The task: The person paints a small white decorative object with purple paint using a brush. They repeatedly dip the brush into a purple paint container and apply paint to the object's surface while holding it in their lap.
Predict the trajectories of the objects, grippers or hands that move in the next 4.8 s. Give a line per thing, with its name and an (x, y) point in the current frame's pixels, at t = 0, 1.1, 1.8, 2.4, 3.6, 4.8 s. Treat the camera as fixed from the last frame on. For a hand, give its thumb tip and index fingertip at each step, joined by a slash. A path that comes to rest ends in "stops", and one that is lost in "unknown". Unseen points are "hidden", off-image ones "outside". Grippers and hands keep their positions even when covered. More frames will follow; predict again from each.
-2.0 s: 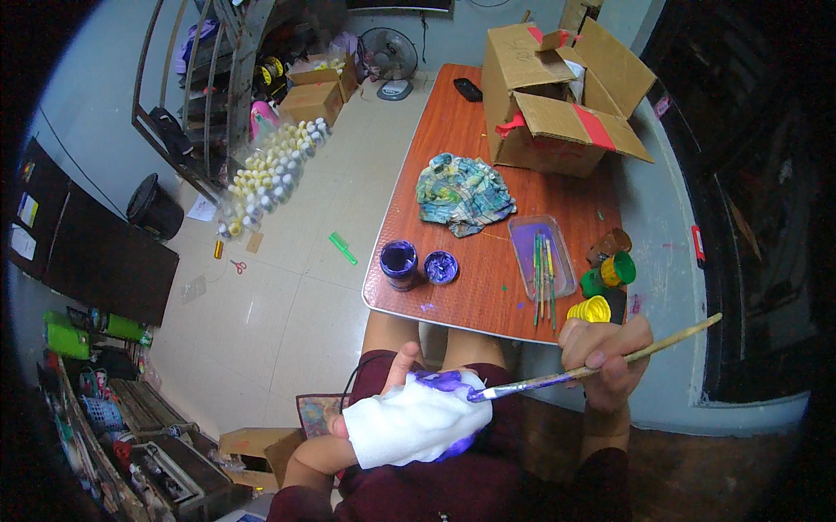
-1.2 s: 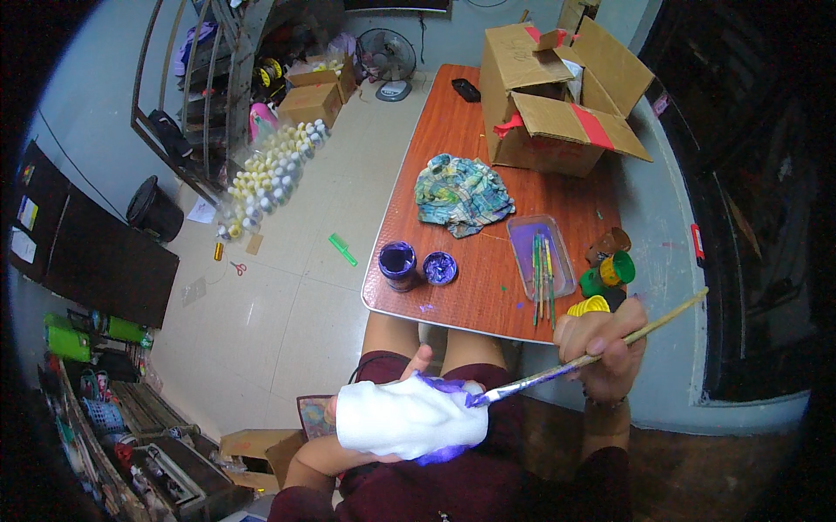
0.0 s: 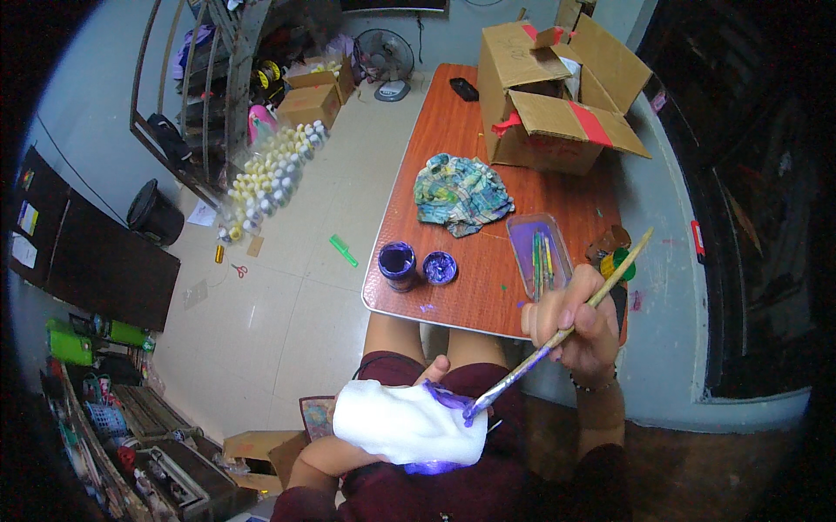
white carved candle with purple paint: (410, 425) (417, 428) (422, 429) (429, 432) (445, 435) (445, 430)
long wooden paintbrush: (562, 334) (572, 332) (569, 331) (560, 323) (574, 326) (586, 332)
left hand: (440, 427)/(450, 386) (440, 426)/(463, 396) (435, 413)/(457, 402) (439, 377)/(477, 414) (389, 381)/(475, 392) (396, 377)/(477, 397)

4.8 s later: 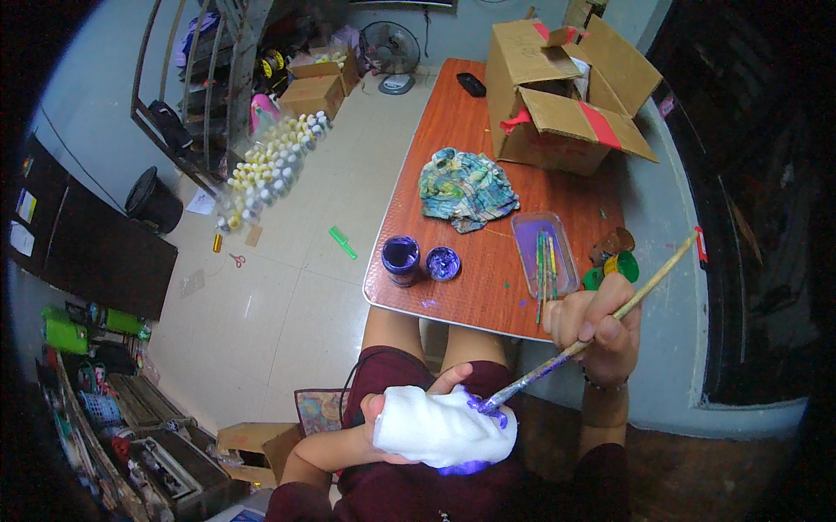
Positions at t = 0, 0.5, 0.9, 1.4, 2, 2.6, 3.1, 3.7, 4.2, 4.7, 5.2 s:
white carved candle with purple paint: (444, 428) (443, 426) (446, 436) (449, 443) (447, 404) (442, 396) (443, 386) (442, 376) (444, 376) (441, 372) (435, 366)
long wooden paintbrush: (594, 334) (594, 336) (587, 333) (572, 327) (589, 438) (552, 465) (557, 458) (549, 444) (556, 432) stops
left hand: (396, 373)/(477, 395) (398, 371)/(479, 399) (399, 374)/(482, 404) (416, 378)/(479, 401) (463, 463)/(394, 361) (466, 426)/(388, 382) (467, 438)/(402, 391) (470, 432)/(412, 371) (470, 424)/(412, 353) (469, 420)/(409, 358) (467, 415)/(405, 357)
right hand: (608, 327)/(596, 326) (612, 327)/(598, 325) (603, 323)/(590, 322) (589, 314)/(576, 315) (597, 461)/(590, 443) (559, 490)/(559, 468) (546, 455)/(549, 445) (533, 449)/(531, 438) (534, 447)/(538, 429) (535, 440)/(537, 421) (531, 443)/(534, 416)

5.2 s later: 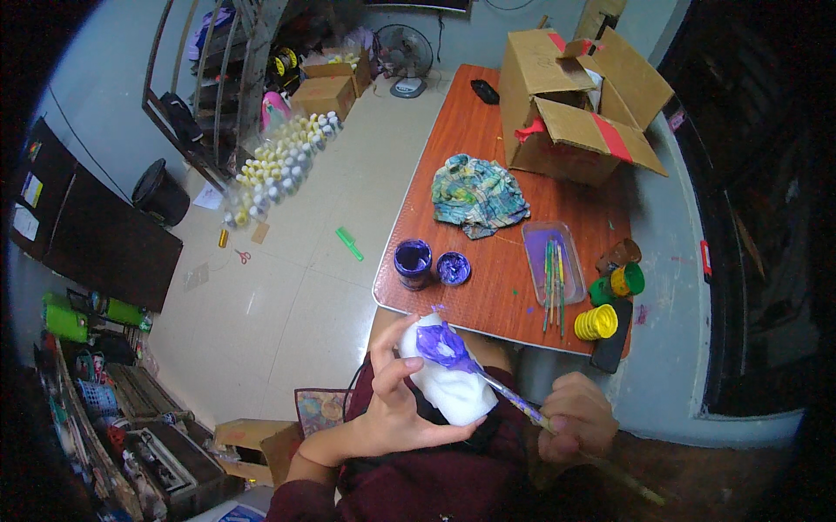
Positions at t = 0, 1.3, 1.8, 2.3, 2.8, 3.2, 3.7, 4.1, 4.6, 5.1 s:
white carved candle with purple paint: (447, 369) (366, 353) (360, 355) (361, 355) (360, 357) (362, 357) (368, 355) (386, 356) (401, 358) (403, 359)
long wooden paintbrush: (564, 435) (504, 334) (423, 240) (441, 245) (454, 243) (454, 244) (461, 251) (490, 245) (513, 367) (526, 373)
left hand: (474, 419)/(419, 359) (397, 386)/(317, 339) (389, 384)/(317, 339) (391, 384)/(317, 338) (392, 385)/(318, 339) (393, 385)/(320, 339) (399, 385)/(328, 336) (416, 393)/(345, 341) (435, 398)/(364, 333) (438, 405)/(363, 339)
right hand: (539, 446)/(542, 420) (462, 345)/(474, 336) (413, 249)/(427, 247) (426, 250)/(436, 248) (428, 244)/(440, 249) (432, 241)/(442, 253) (447, 246)/(450, 256) (501, 237)/(493, 243) (514, 370)/(521, 356) (524, 373)/(533, 363)

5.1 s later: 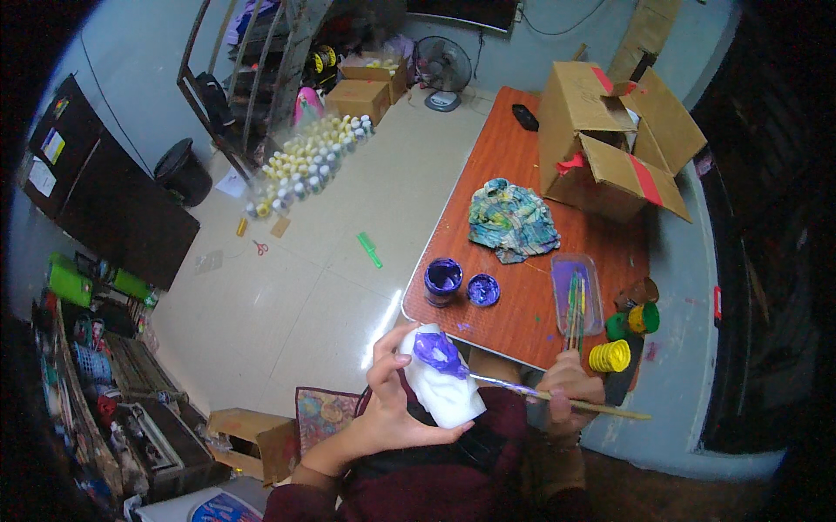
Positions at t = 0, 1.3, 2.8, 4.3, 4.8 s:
white carved candle with purple paint: (441, 376) (452, 373) (461, 367) stops
long wooden paintbrush: (555, 398) (538, 426) (535, 429) (551, 418) (559, 422)
left hand: (464, 422)/(410, 354) (474, 413)/(441, 338) (483, 407)/(445, 328) (482, 407)/(434, 328) (481, 407)/(433, 332)
right hand: (554, 397)/(562, 389) (518, 430)/(529, 421) (515, 424)/(529, 420) (537, 416)/(549, 411) (543, 418)/(556, 412)

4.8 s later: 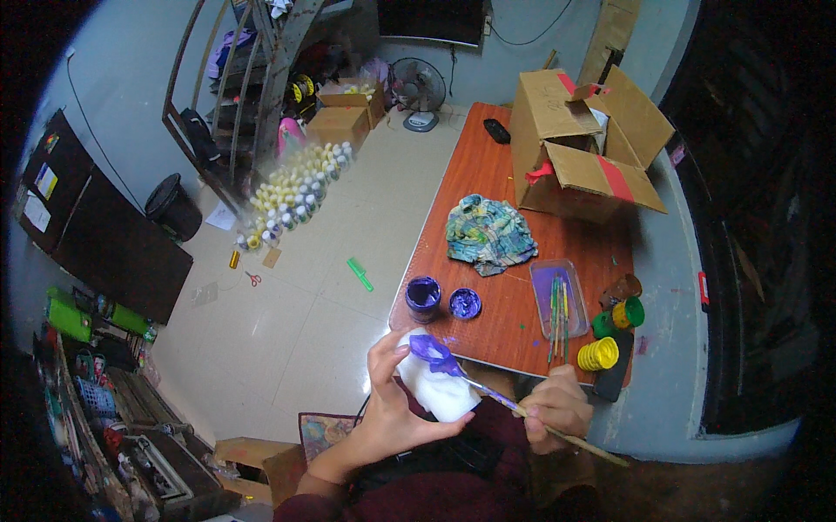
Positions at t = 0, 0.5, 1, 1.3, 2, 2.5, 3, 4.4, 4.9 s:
white carved candle with purple paint: (436, 375) (440, 374) (440, 375) (438, 375) (448, 374) (455, 372) (453, 370) (492, 397) (491, 399)
long wooden paintbrush: (539, 422) (557, 426) (556, 443) (553, 445) (559, 442) (527, 434) (517, 440) (610, 381) (620, 371)
left hand: (465, 413)/(407, 345) (468, 418)/(414, 362) (468, 426)/(417, 377) (468, 425)/(416, 374) (473, 419)/(421, 360) (480, 413)/(446, 355) (476, 410)/(446, 351) (474, 425)/(527, 443) (477, 432)/(524, 453)
right hand: (524, 419)/(535, 412) (540, 425)/(555, 416) (532, 448)/(546, 437) (529, 452)/(543, 437) (533, 447)/(548, 434) (506, 435)/(520, 424) (494, 434)/(509, 430) (571, 402)/(581, 393) (580, 393)/(586, 386)

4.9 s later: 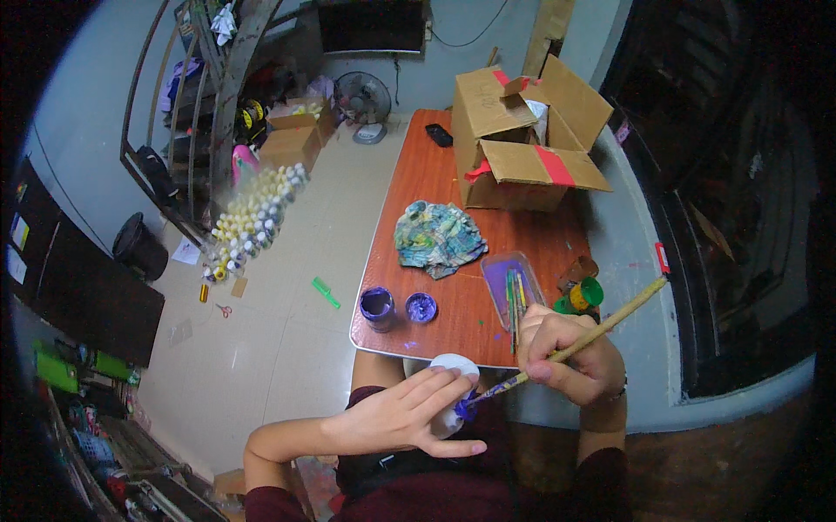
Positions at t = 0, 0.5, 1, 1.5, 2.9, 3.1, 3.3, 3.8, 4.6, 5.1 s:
white carved candle with purple paint: (449, 395) (449, 394) (446, 392) (442, 398) (434, 407) stops
long wooden paintbrush: (564, 354) (561, 350) (562, 352) (595, 351) (569, 396) (572, 394) (572, 391) (567, 386) (588, 391) (548, 449)
left hand: (443, 428)/(488, 443) (437, 419)/(491, 441) (433, 418)/(487, 436) (441, 449)/(467, 409) (428, 441)/(435, 495) (430, 436)/(436, 493) stops
right hand: (525, 380)/(532, 372) (529, 367)/(536, 363) (531, 363)/(538, 362) (580, 351)/(587, 350) (585, 388)/(575, 393) (583, 391)/(583, 381) (585, 384)/(585, 375) (581, 380)/(577, 373) (587, 397)/(589, 389) (539, 467)/(552, 456)

